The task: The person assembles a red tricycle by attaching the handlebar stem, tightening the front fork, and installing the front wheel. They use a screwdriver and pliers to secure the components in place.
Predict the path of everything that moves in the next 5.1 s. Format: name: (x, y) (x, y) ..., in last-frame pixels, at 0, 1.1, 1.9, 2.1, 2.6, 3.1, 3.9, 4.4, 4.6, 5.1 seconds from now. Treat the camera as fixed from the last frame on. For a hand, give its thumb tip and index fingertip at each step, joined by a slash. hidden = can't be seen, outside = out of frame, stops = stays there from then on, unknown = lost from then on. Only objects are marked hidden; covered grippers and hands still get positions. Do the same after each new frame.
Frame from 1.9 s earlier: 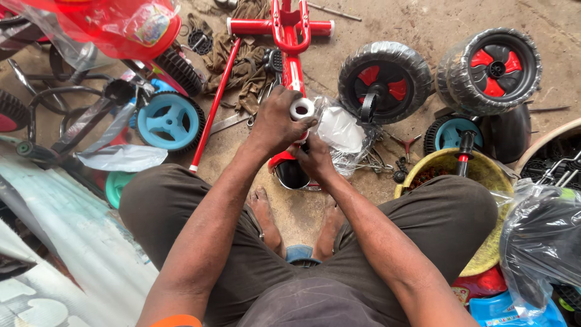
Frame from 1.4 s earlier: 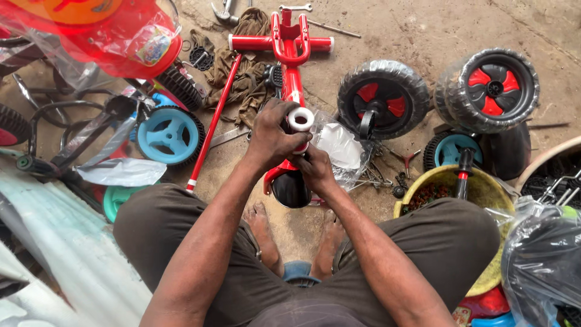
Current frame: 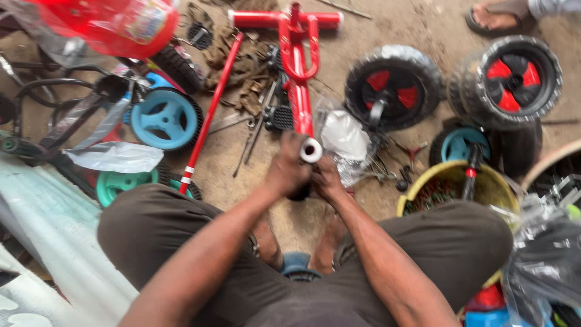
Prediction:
red tricycle frame with front fork: (299, 91) (303, 99) (302, 100) (302, 102) (306, 104) (306, 103) (339, 100) (339, 100) (328, 105) (326, 86)
left hand: (309, 160)/(309, 135) (282, 159)/(280, 143) (306, 174)/(294, 160) (287, 168)/(285, 159) (320, 162)/(313, 150) (312, 163)/(313, 147) (350, 127)/(350, 112) (371, 144)/(370, 126) (331, 170)/(321, 147) (324, 157)/(328, 149)
right hand: (308, 169)/(303, 161) (303, 171)/(306, 145) (314, 158)/(307, 141) (322, 157)/(313, 141) (323, 156)/(317, 150) (323, 159)/(319, 151) (477, 146)/(481, 131) (474, 197)/(483, 187) (383, 180)/(391, 166) (341, 167)/(343, 147)

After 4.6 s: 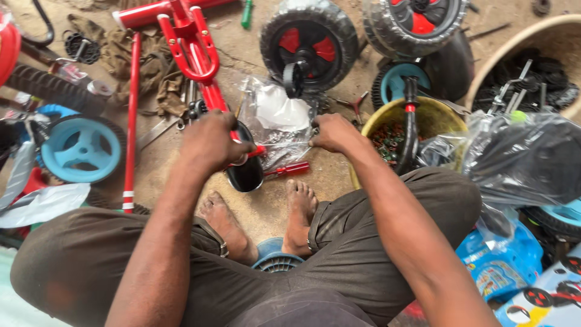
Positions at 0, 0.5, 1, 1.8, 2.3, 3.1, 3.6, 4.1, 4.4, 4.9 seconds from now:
red tricycle frame with front fork: (209, 88) (204, 67) (195, 72) (201, 85) (212, 83) (196, 88) stops
clear plastic parts bag: (277, 116) (277, 116) (281, 110) (305, 124) (321, 100) (303, 129) (316, 122) (327, 122) (329, 119) (311, 123)
left hand: (246, 152)/(228, 133) (237, 141)/(237, 132) (220, 144)/(226, 136) (233, 150)/(235, 144) (236, 151)/(233, 139) (276, 114)/(275, 108) (294, 117)/(291, 114) (284, 137)/(285, 125) (298, 137)/(297, 121) (299, 135)/(296, 120)
right hand: (312, 141)/(317, 124) (276, 143)/(270, 123) (291, 125)/(291, 128) (325, 122)/(325, 116) (356, 104)/(350, 100) (301, 149)/(290, 153) (311, 123)/(309, 128) (330, 108)/(338, 102) (332, 112)/(337, 109) (309, 134)/(309, 129)

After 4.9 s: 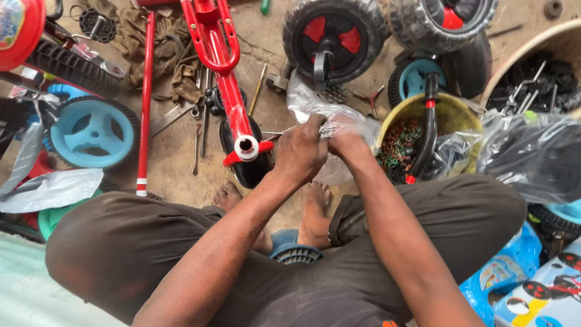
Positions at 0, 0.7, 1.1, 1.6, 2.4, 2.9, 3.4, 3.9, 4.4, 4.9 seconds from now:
clear plastic parts bag: (332, 123) (317, 124) (334, 118) (336, 113) stops
black and red handlebar: (428, 138) (428, 138) (428, 138) (429, 145) (413, 104) (200, 46) (152, 39) (168, 53) (170, 58) (189, 53)
left hand: (323, 135)/(321, 119) (294, 114)/(287, 101) (345, 173)/(354, 139) (359, 142)/(362, 94) (359, 141)/(347, 78) (249, 86)/(244, 82) (209, 82)/(212, 80) (201, 71)/(218, 82) (213, 76)/(218, 85) (232, 96)/(223, 82)
right hand: (327, 133)/(326, 127) (313, 142)/(333, 126) (455, 89)/(471, 71) (423, 130)/(441, 119) (487, 55)/(427, 52) (316, 103)/(308, 98) (256, 145)/(239, 128) (257, 137)/(237, 120) (253, 120)/(242, 131) (245, 135)/(237, 127)

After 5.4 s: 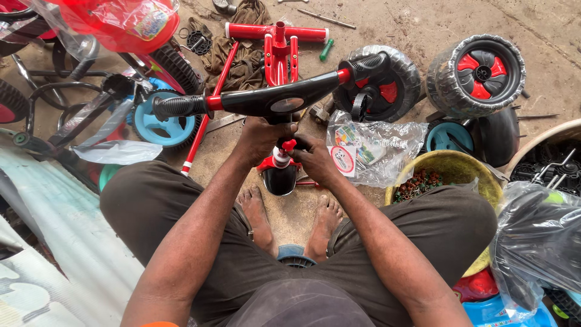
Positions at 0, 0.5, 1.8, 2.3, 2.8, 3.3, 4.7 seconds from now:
red tricycle frame with front fork: (281, 82) (281, 87) (278, 95) (271, 98) (269, 102) (267, 109) (258, 94)
black and red handlebar: (280, 100) (278, 108) (281, 124) (287, 121) (298, 131) (298, 130) (281, 119)
left hand: (296, 127)/(297, 102) (294, 134)/(296, 112) (294, 144)/(294, 118) (294, 144)/(294, 120) (298, 139)/(300, 127) (296, 149)/(297, 131) (277, 156)/(274, 134)
right hand: (289, 152)/(286, 140) (288, 151)/(284, 143) (282, 156)/(290, 154) (285, 154)/(286, 152) (295, 146)/(293, 137) (307, 147)/(311, 151) (235, 132)/(256, 111)

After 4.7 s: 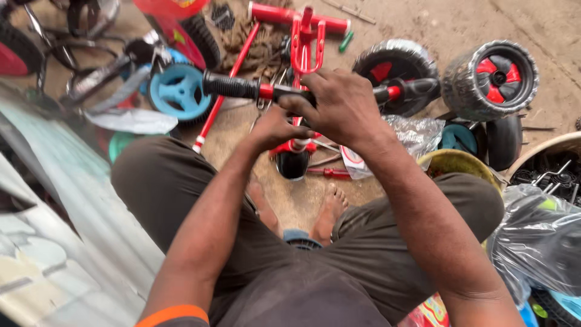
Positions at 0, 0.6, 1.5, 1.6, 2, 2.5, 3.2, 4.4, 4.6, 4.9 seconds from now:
red tricycle frame with front fork: (304, 71) (334, 68) (331, 74) (330, 72) (333, 76) (331, 75) (329, 82) (334, 77) (332, 79) (337, 74)
black and red handlebar: (327, 98) (388, 78) (389, 86) (390, 84) (381, 90) (387, 89) (388, 97) (383, 93) (382, 93) (395, 102)
left hand: (310, 135)/(309, 114) (353, 137)/(353, 113) (363, 122)/(356, 109) (364, 122)/(354, 107) (360, 121)/(358, 112) (359, 124)/(353, 110) (365, 123)/(355, 113) (361, 134)/(353, 117) (359, 135)/(350, 115) (356, 130)/(358, 110)
right hand: (289, 101)/(310, 84) (363, 94)/(368, 78) (368, 94)/(371, 83) (370, 94)/(373, 83) (367, 74)/(366, 62) (366, 53)/(380, 73) (363, 67)/(369, 69) (340, 98)/(352, 89) (342, 117)/(360, 89) (357, 56)/(370, 51)

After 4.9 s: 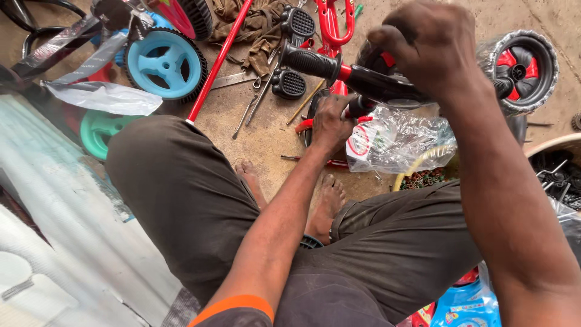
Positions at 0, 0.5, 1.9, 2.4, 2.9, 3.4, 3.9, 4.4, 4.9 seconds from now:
red tricycle frame with front fork: (334, 50) (337, 68) (331, 64) (332, 51) (334, 52) (333, 47) (336, 47) (339, 52) (347, 49)
black and red handlebar: (395, 89) (405, 78) (399, 96) (398, 84) (391, 88) (389, 86) (393, 84) (403, 97) (412, 97)
left hand: (349, 117)/(353, 95) (354, 121)/(352, 91) (357, 111)/(355, 100) (350, 114)/(353, 99) (345, 116)/(351, 101) (345, 113)/(352, 97) (351, 117)/(354, 94) (362, 118)/(354, 93) (368, 121)/(342, 85)
right hand: (371, 38)/(386, 34) (375, 84)/(390, 69) (364, 98)/(382, 80) (359, 98)/(378, 79) outside (344, 49)/(362, 73) (355, 48)/(371, 77) (367, 109)/(384, 89) (383, 104)/(398, 88)

